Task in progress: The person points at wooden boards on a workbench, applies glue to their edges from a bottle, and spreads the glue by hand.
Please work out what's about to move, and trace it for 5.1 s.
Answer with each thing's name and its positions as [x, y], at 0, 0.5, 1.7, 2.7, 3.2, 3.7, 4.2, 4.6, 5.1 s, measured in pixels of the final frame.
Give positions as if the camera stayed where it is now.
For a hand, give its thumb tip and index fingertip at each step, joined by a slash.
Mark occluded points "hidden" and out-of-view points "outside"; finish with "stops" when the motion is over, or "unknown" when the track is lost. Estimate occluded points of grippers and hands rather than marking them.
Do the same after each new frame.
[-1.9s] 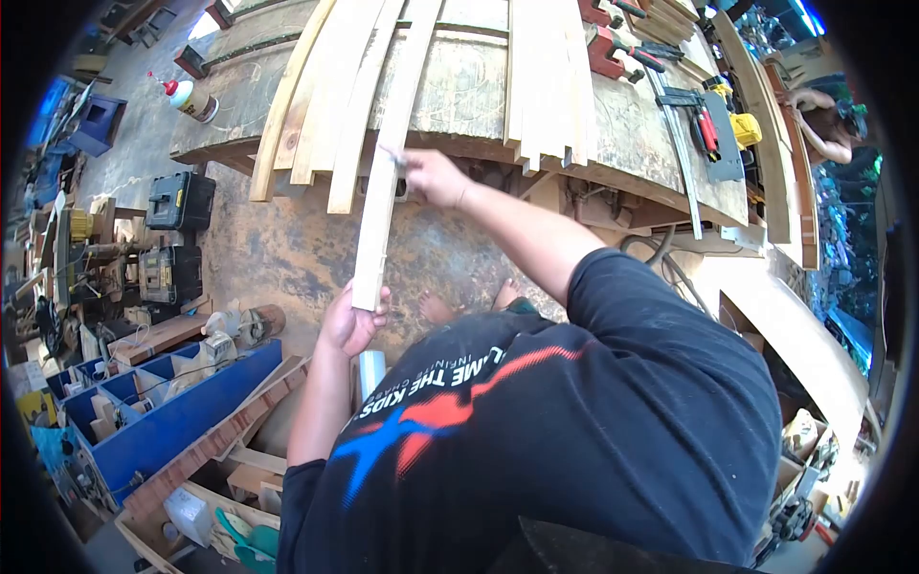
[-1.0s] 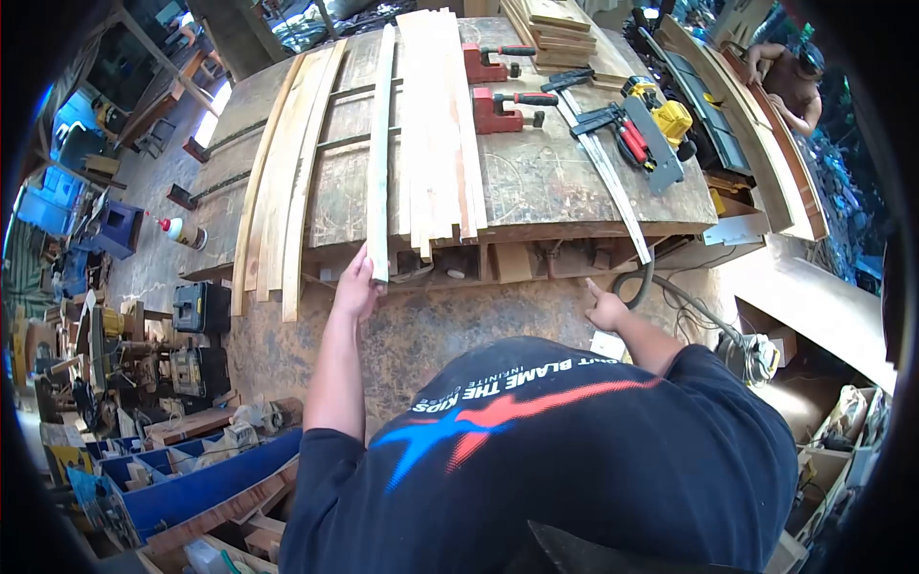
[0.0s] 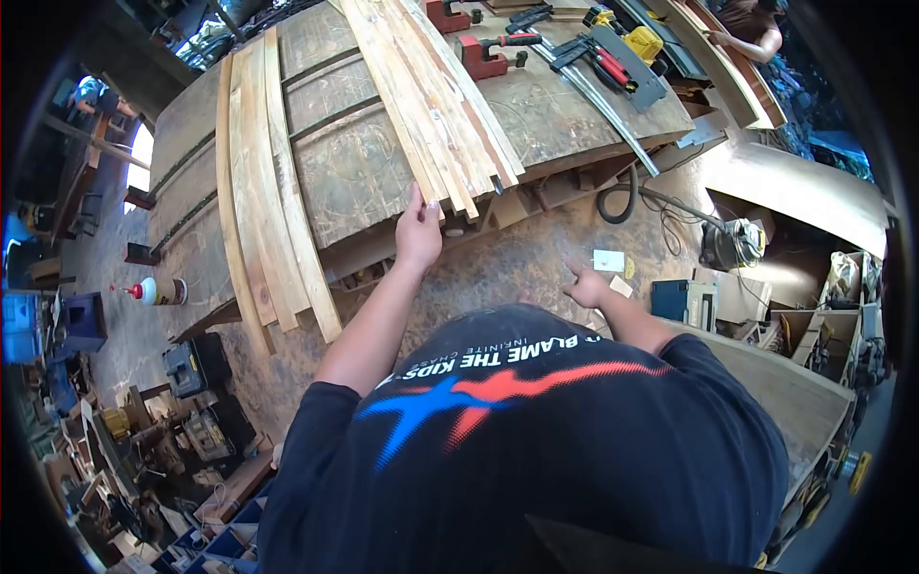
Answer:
glue bottle with red cap: [161, 291] [161, 291] [161, 291] [161, 291] [161, 291] [157, 289] [162, 263] [184, 262] [243, 177]
left hand: [434, 204]/[415, 185] [388, 203]/[388, 199] [323, 43]/[342, 50] [262, 305]/[248, 313] [145, 297]/[146, 321] [162, 275]/[154, 284] [152, 281]/[152, 251] [164, 311]/[162, 265] [237, 242]/[227, 194]
right hand: [566, 290]/[570, 261] [584, 291]/[588, 268] [596, 315]/[606, 313] [590, 273]/[588, 257] [552, 266]/[551, 249] [497, 319]/[497, 305] [262, 362]/[262, 315] [218, 283]/[209, 254] [253, 177]/[243, 133]

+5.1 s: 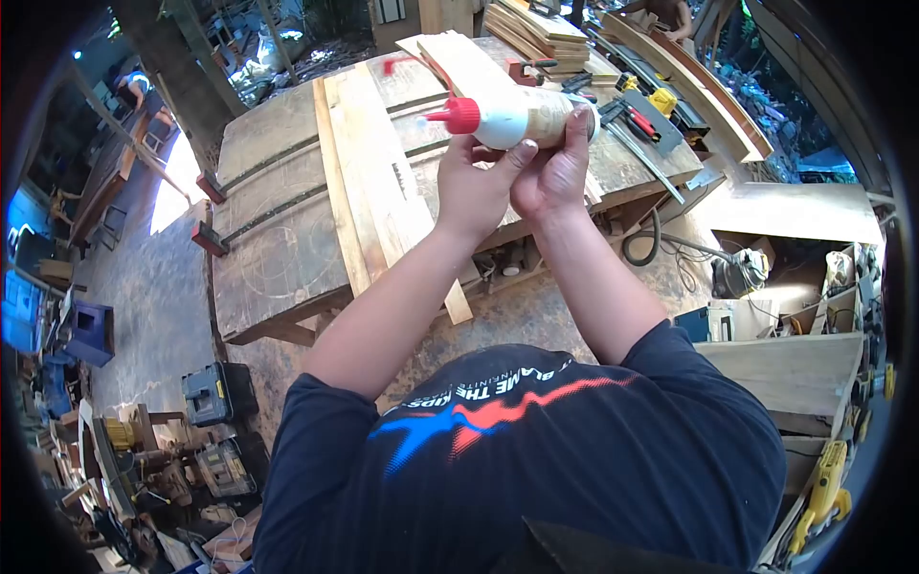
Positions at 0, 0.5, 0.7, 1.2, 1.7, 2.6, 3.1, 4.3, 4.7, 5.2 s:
glue bottle with red cap: [520, 118] [567, 95] [572, 99] [608, 111] [524, 92] [381, 36] [373, 45] [376, 43] [378, 46] [376, 59]
left hand: [533, 147]/[503, 124] [373, 133]/[455, 127] [346, 123]/[446, 107] [298, 187]/[298, 182] [300, 243]/[284, 249] [300, 246]/[292, 246] stops
right hand: [593, 106]/[536, 90] [627, 87]/[594, 72] [623, 92]/[596, 74] [658, 105]/[635, 89] [549, 76]/[535, 74] [369, 32]/[379, 24] [362, 40]/[371, 32] [362, 41]/[371, 33] [366, 44]/[375, 35] [372, 46]/[380, 37]

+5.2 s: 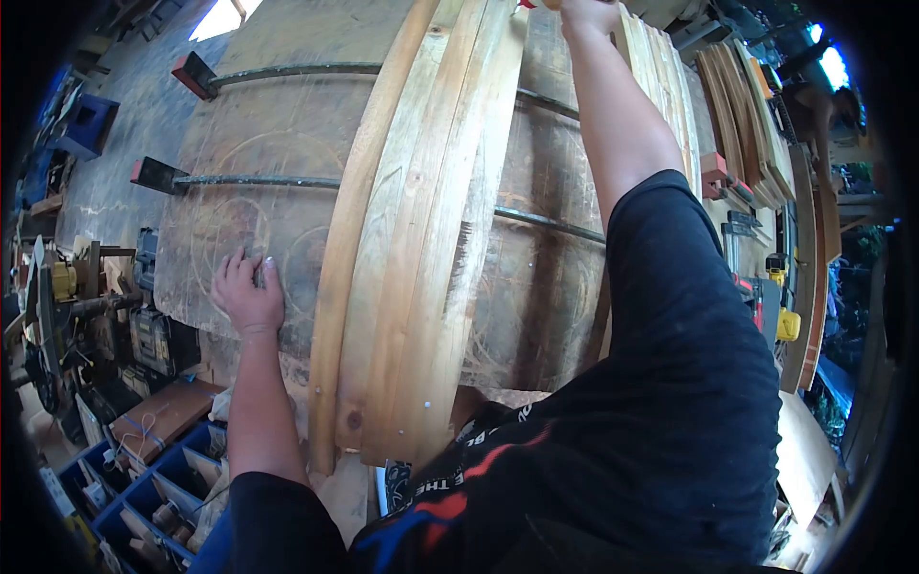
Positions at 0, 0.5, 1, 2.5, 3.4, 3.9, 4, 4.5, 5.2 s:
glue bottle with red cap: [557, 3] [554, 18] [560, 44] [562, 114] [552, 326] [533, 300] [529, 312] [501, 405] [515, 500]
left hand: [268, 263]/[258, 257] [266, 263]/[257, 258] [268, 263]/[257, 259] [269, 264]/[258, 258] [442, 328]/[451, 273] [530, 268]/[568, 232] [524, 280]/[562, 251] [488, 377]/[519, 354] [474, 464]/[512, 442]
right hand: outside outside [573, 13]/[589, 2] [590, 96]/[603, 83] [555, 317]/[586, 299] [561, 298]/[585, 263] [559, 310]/[587, 275] [511, 397]/[537, 364] [490, 508]/[507, 494]

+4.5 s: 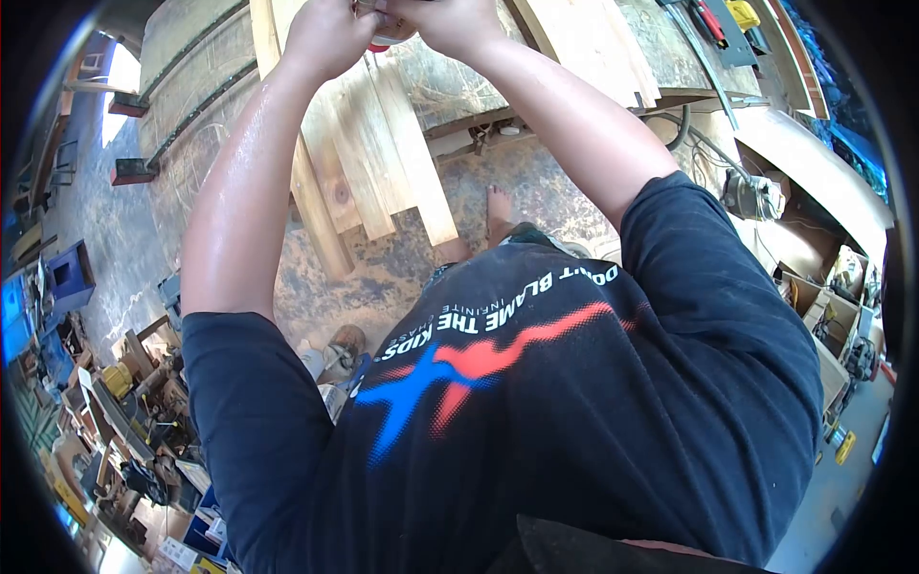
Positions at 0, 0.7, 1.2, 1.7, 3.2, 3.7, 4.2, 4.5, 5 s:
glue bottle with red cap: [389, 23] [448, 64] [483, 130] [502, 172] [524, 219] [157, 202] [172, 199] stops
pale wooden strip with dark mark: [404, 115] [404, 115] [404, 115] [404, 115] [404, 115] [404, 115] [404, 115] [404, 115] [418, 60]
left hand: [365, 13]/outside [408, 84]/[421, 42] [447, 154]/[442, 116] [461, 197]/[456, 156] [341, 253]/[423, 162] [164, 180]/[143, 202] [188, 184]/[170, 200] [284, 284]/[267, 285] [408, 248]/[439, 212]
right hand: outside [424, 79]/[420, 46] [463, 161]/[471, 114] [479, 201]/[479, 161] [492, 270]/[438, 146] [609, 223]/[618, 151] [626, 216]/[633, 162] [624, 216]/[621, 166] [634, 276]/[615, 231]

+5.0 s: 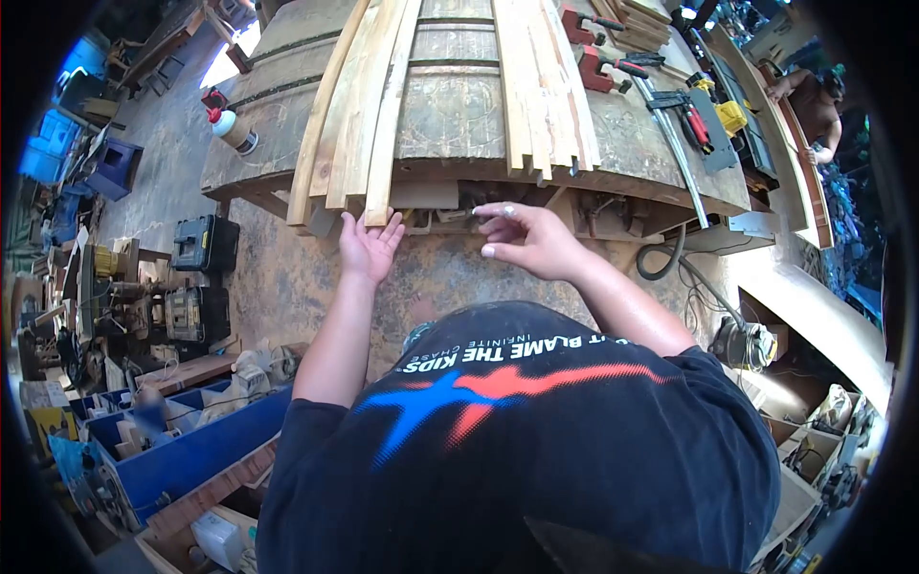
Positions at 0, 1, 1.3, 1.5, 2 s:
pale wooden strip with dark mark: [392, 89] [350, 105] [325, 131] [326, 129] [354, 130]
left hand: [342, 211]/[379, 205] [348, 244]/[368, 232] [331, 228]/[357, 213] [329, 223]/[358, 208] [319, 219]/[362, 208]
right hand: [487, 253]/[479, 214] [395, 234]/[393, 195] [378, 242]/[341, 193] [375, 245]/[331, 200] [398, 247]/[357, 211]

